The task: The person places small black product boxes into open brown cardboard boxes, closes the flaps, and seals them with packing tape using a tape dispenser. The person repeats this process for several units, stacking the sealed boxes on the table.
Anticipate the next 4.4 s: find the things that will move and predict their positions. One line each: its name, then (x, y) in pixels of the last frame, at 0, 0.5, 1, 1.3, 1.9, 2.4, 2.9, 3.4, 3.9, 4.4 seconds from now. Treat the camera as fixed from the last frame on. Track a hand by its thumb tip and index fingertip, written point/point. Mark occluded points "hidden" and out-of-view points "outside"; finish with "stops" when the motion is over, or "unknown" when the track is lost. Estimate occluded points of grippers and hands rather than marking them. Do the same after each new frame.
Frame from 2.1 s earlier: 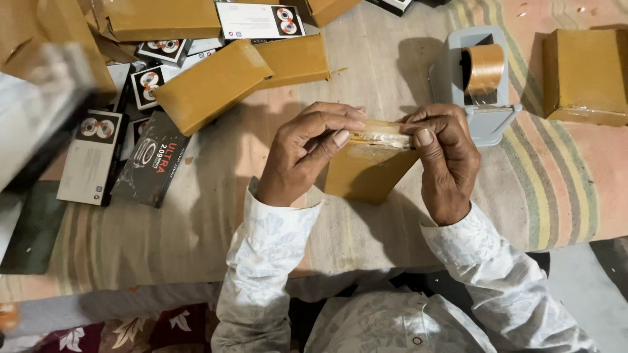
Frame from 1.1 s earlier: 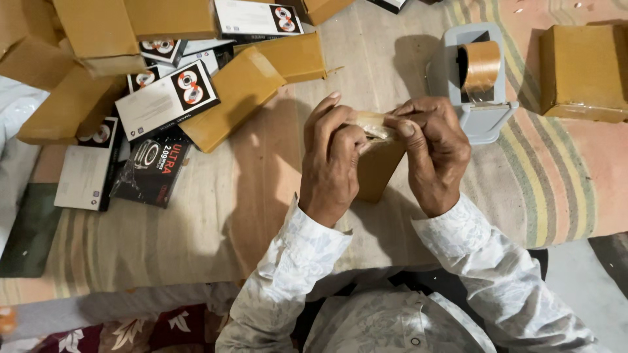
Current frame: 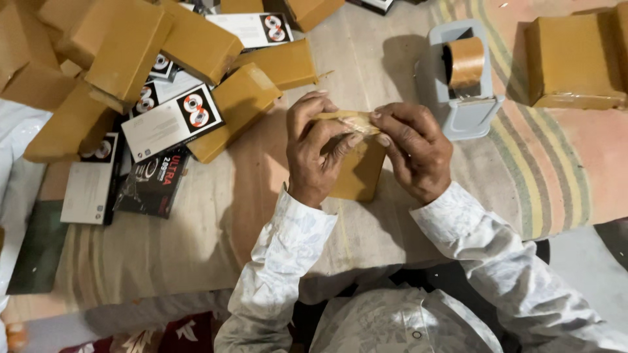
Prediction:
flat brown cardboard box: (357, 157) (361, 140) (357, 138) (370, 126) (359, 153) (355, 153) (350, 163) (349, 163) (351, 161) (324, 177)
left hand: (364, 135)/(346, 124) (381, 155)/(331, 115) (367, 155)/(339, 103) (388, 154)/(365, 100) (424, 170)/(416, 127) (421, 172)/(410, 134) (442, 150)/(412, 130) (428, 135)/(410, 128) (438, 140)/(412, 127) (396, 188)/(386, 144)
right hand: (380, 134)/(377, 116) (378, 138)/(362, 120) (382, 142)/(394, 91) (397, 144)/(409, 99) (511, 98)/(517, 90) (469, 74)/(485, 60) (468, 82)/(484, 67) (474, 126)/(492, 118) (461, 121)/(458, 132) (449, 150)/(453, 157)

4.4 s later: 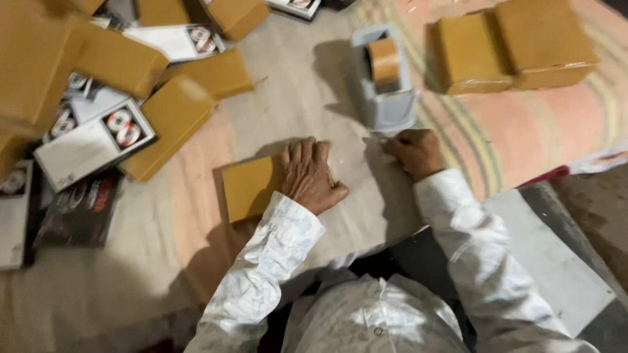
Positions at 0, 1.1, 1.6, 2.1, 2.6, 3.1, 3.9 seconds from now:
flat brown cardboard box: (267, 186) (256, 195) (306, 167) (303, 147) (293, 139) stops
left hand: (339, 188)/(324, 146) (325, 210)/(273, 149) (339, 191)/(261, 130) (253, 110)/(220, 76) (244, 114)/(214, 83) (245, 117)/(209, 84) (242, 120)/(221, 92)
right hand: (383, 146)/(388, 151) (326, 165)/(341, 126) (329, 178)/(364, 120) (314, 148)/(309, 87) (324, 106)/(305, 104) (332, 114)/(317, 112) (280, 116)/(285, 80)

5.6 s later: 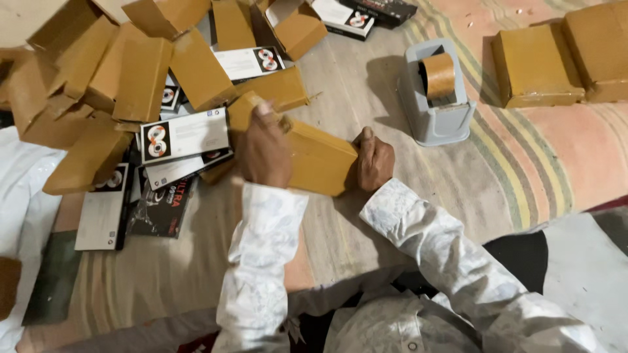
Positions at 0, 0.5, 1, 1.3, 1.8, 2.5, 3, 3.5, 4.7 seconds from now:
flat brown cardboard box: (314, 159) (375, 167) (362, 180) (357, 175) (349, 179) (348, 171) (353, 177) (344, 175) (348, 175)
left hand: (267, 106)/(277, 109) (303, 153)/(290, 134) (345, 156)/(305, 134) (347, 161)/(305, 140) (331, 158)/(307, 134) (353, 186)/(320, 154) (352, 208)/(325, 163) (334, 155)/(303, 131) (311, 161)/(294, 140)
right hand: (369, 134)/(357, 151) (323, 167)/(329, 162) (378, 155)/(384, 148) (358, 164)/(386, 144) (365, 156)/(376, 152) (355, 179)/(366, 143) (378, 203)/(379, 167) (347, 152)/(365, 141) (374, 211)/(354, 161)

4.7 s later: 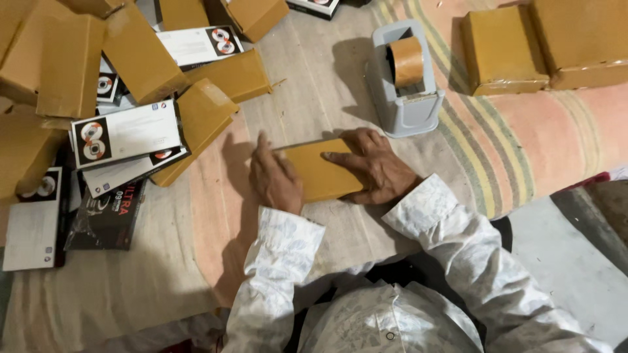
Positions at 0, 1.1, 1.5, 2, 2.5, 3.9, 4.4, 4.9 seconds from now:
flat brown cardboard box: (319, 171) (489, 34) (496, 39) stops
black ULTRA product box: hidden (206, 168) (212, 161) (214, 163) (209, 163) (222, 173) (238, 166) (204, 156)
brown cardboard box with flaps: hidden hidden hidden hidden (234, 56) (332, 180) (335, 190) (341, 189)
left hand: (282, 155)/(261, 133) (271, 180)/(273, 174) (286, 187)/(288, 157) (258, 182)/(207, 163) (277, 163)/(257, 116) (311, 244)/(296, 236) (258, 201)/(230, 147) (240, 176)/(180, 124)
right hand: (350, 205)/(326, 153) (488, 65)/(501, 55) (318, 180)/(315, 168) (308, 186)/(308, 187) (310, 220)/(298, 212) (359, 221)/(374, 182) (389, 232)/(376, 197) (389, 228)/(391, 154)

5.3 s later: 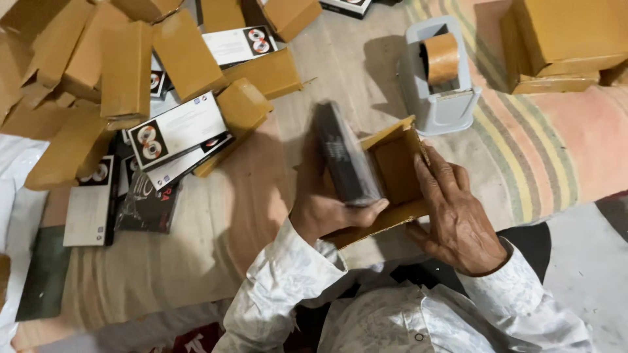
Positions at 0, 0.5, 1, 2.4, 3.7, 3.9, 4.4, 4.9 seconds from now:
black ULTRA product box: (347, 155) (384, 177) (356, 186) (321, 195) (326, 207) (338, 202) (335, 181) (337, 179)
brown cardboard box with flaps: (383, 186) (365, 183) (346, 186) (329, 191) (333, 206) (336, 197) (331, 180) (341, 178)
left hand: (384, 209)/(342, 121) (376, 217)/(384, 136) (350, 213)/(336, 178) (298, 224)/(290, 199) (287, 199)/(283, 174) (307, 185)/(288, 151) (320, 205)/(274, 158) (331, 182)/(294, 129)
right hand: (414, 234)/(420, 153) (407, 230)/(420, 154) (398, 239)/(418, 151) (387, 225)/(380, 204) (377, 237)/(390, 220) (380, 245)/(377, 215) (379, 142)/(385, 115) (424, 181)/(427, 175)

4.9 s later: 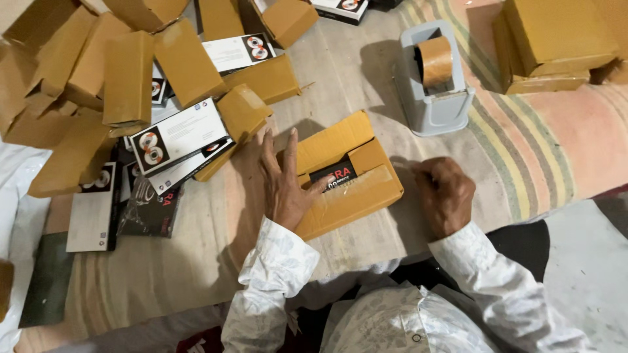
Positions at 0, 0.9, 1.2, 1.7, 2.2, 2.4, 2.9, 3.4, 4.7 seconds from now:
brown cardboard box with flaps: (339, 176) (340, 183) (342, 147) (356, 159) (350, 155) (350, 149) (348, 130) (345, 133) (342, 133)
left hand: (329, 181)/(292, 130) (353, 230)/(306, 170) (334, 130)/(322, 103) (381, 157)/(363, 95) (387, 211)/(350, 154) (383, 199)/(357, 149) (363, 201)/(355, 133) (383, 184)/(354, 137) (413, 128)/(369, 109)
right hand: (420, 178)/(422, 172) (413, 180)/(398, 176) (396, 204)/(385, 180) (400, 192)/(400, 194) (385, 218)/(382, 203) (376, 216)/(384, 209) (379, 203)/(389, 203) (469, 121)/(472, 121) (449, 123)/(454, 109)

